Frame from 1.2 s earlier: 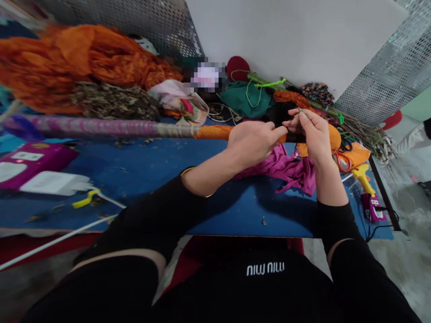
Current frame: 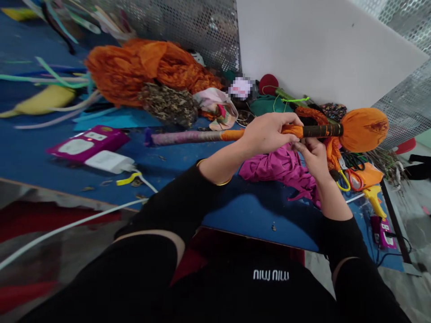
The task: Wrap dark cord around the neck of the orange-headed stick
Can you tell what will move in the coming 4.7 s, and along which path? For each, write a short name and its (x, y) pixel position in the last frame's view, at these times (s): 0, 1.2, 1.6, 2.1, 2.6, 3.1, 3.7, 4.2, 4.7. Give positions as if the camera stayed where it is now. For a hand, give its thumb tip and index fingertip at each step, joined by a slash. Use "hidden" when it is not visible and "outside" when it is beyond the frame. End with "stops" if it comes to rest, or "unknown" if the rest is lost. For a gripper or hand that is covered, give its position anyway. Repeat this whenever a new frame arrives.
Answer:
wrapped stick with orange head: (263, 134) (269, 140) (255, 142) (254, 144) (252, 144) (249, 142) (251, 142) (242, 127) (265, 135)
dark cord: (313, 132) (311, 136) (309, 141) (308, 145) (309, 147) (312, 148) (315, 150) (318, 140) (316, 135)
left hand: (292, 137)/(298, 130) (293, 141)/(297, 135) (294, 145)/(294, 139) (294, 149)/(293, 148) (294, 152)/(294, 147) (295, 152)/(297, 146) (297, 151)/(303, 150) (289, 139)/(294, 134) (293, 141)/(299, 133)
right hand: (294, 141)/(294, 150) (316, 136)/(308, 152) (319, 134)/(307, 144) (321, 132)/(309, 139) (321, 128)/(309, 135) (317, 123)/(308, 131) (313, 123)/(310, 135) (360, 130)/(358, 137) unknown

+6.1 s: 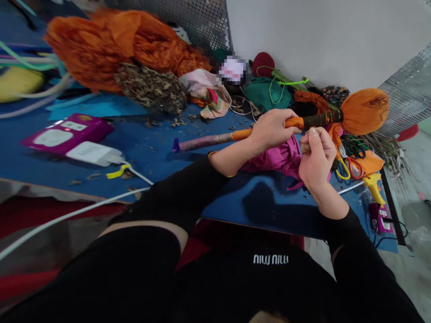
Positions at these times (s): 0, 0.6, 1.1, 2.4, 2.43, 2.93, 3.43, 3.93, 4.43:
wrapped stick with orange head: (276, 127) (259, 133) (252, 134) (247, 134) (248, 133) (245, 130) (245, 128) (237, 116) (255, 116)
dark cord: (312, 122) (311, 132) (311, 136) (311, 137) (311, 137) (310, 136) (311, 138) (315, 132) (312, 121)
left hand: (294, 129)/(297, 125) (294, 138)/(293, 133) (294, 140)/(293, 134) (291, 141)/(294, 137) (291, 141)/(294, 137) (291, 141)/(291, 136) (295, 141)/(303, 136) (289, 131)/(293, 126) (286, 127)/(294, 116)
right hand: (314, 124)/(303, 142) (321, 115)/(308, 127) (323, 112)/(311, 120) (327, 109)/(311, 120) (326, 109)/(311, 120) (315, 108)/(306, 120) (314, 108)/(307, 123) (338, 114)/(334, 125) (329, 124)/(332, 132)

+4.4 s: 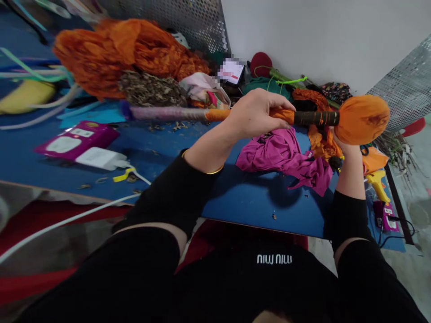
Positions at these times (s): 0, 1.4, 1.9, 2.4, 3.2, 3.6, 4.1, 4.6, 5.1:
wrapped stick with orange head: (253, 116) (269, 128) (255, 131) (248, 133) (246, 130) (244, 129) (233, 115) (277, 119) (280, 110)
dark cord: (312, 118) (308, 119) (306, 126) (309, 131) (310, 131) (311, 133) (314, 125) (312, 118) (309, 102)
left hand: (284, 125)/(293, 114) (290, 126)/(293, 122) (292, 132)/(293, 127) (294, 137)/(294, 134) (291, 139)/(297, 131) (295, 138)/(300, 132) (287, 128)/(293, 123) (293, 125)/(293, 118) (292, 118)/(290, 117)
right hand: (329, 121)/(333, 129) (307, 120)/(297, 138) (314, 123)/(305, 138) (322, 108)/(309, 121) (311, 103)/(306, 120) (308, 106)/(303, 121) (376, 103)/(371, 112) unknown

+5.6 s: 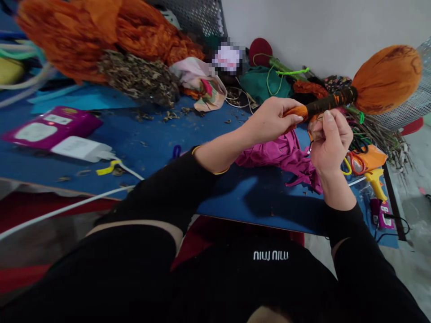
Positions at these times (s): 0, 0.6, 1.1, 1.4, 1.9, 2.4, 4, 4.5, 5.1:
wrapped stick with orange head: (286, 117) (274, 122) (271, 129) (265, 130) (250, 130) (248, 131) (255, 111) (252, 107) (267, 120)
dark cord: (318, 108) (310, 112) (312, 120) (313, 123) (313, 126) (315, 128) (317, 109) (309, 94) (313, 113)
left hand: (298, 119)/(307, 117) (294, 121)/(298, 123) (297, 129)/(294, 135) (297, 131)/(297, 135) (290, 134)/(298, 122) (292, 137)/(304, 125) (289, 116)/(297, 109) (288, 107)/(295, 98) (292, 120)/(298, 113)
right hand: (329, 111)/(311, 128) (326, 114)/(309, 131) (323, 111)/(311, 122) (320, 106)/(307, 122) (317, 105)/(303, 116) (314, 103)/(307, 119) (312, 118)/(313, 118) (305, 120)/(299, 131) (312, 118)/(301, 135)

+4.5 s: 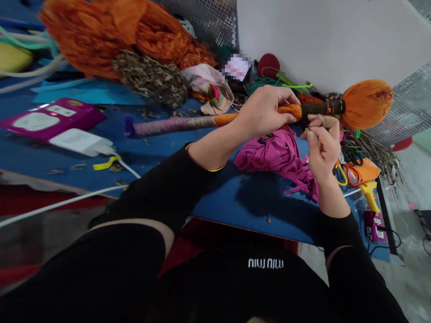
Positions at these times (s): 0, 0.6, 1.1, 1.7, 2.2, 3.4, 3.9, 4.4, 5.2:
wrapped stick with orange head: (259, 116) (271, 128) (257, 131) (253, 133) (251, 132) (269, 121) (269, 118) (282, 127) (270, 133)
dark cord: (314, 109) (316, 127) (312, 133) (312, 137) (313, 138) (317, 123) (314, 112) (319, 125) (311, 129)
left hand: (292, 119)/(299, 111) (295, 131)/(300, 125) (292, 136)/(296, 130) (291, 141)/(296, 136) (295, 144)/(304, 137) (294, 129)/(300, 123) (295, 120)/(298, 116) (297, 131)/(303, 126) (295, 135)/(297, 131)
right hand: (309, 133)/(302, 141) (316, 131)/(303, 145) (322, 125)/(311, 137) (317, 117)/(305, 126) (310, 117)/(304, 127) (310, 128)/(311, 132) (312, 132)/(302, 140) (322, 130)/(305, 142) (318, 129)/(309, 143)

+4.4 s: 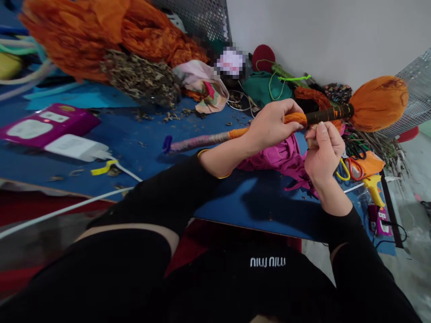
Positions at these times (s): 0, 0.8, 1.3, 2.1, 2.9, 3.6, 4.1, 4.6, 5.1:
wrapped stick with orange head: (279, 122) (268, 129) (260, 133) (246, 133) (257, 106) (276, 114) (279, 123) (279, 126) (286, 135)
dark cord: (318, 118) (309, 123) (311, 130) (313, 131) (315, 118) (318, 102) (317, 111) (326, 118) (328, 131)
left hand: (296, 126)/(302, 120) (294, 130)/(295, 125) (292, 135)/(296, 133) (293, 138)/(299, 132) (284, 116)/(286, 109) (297, 117)/(298, 111) (298, 123)/(303, 115) (301, 126)/(308, 116) (284, 145)/(288, 137)
right hand: (321, 123)/(304, 137) (317, 122)/(308, 138) (317, 111)/(304, 122) (317, 107)/(307, 122) unknown

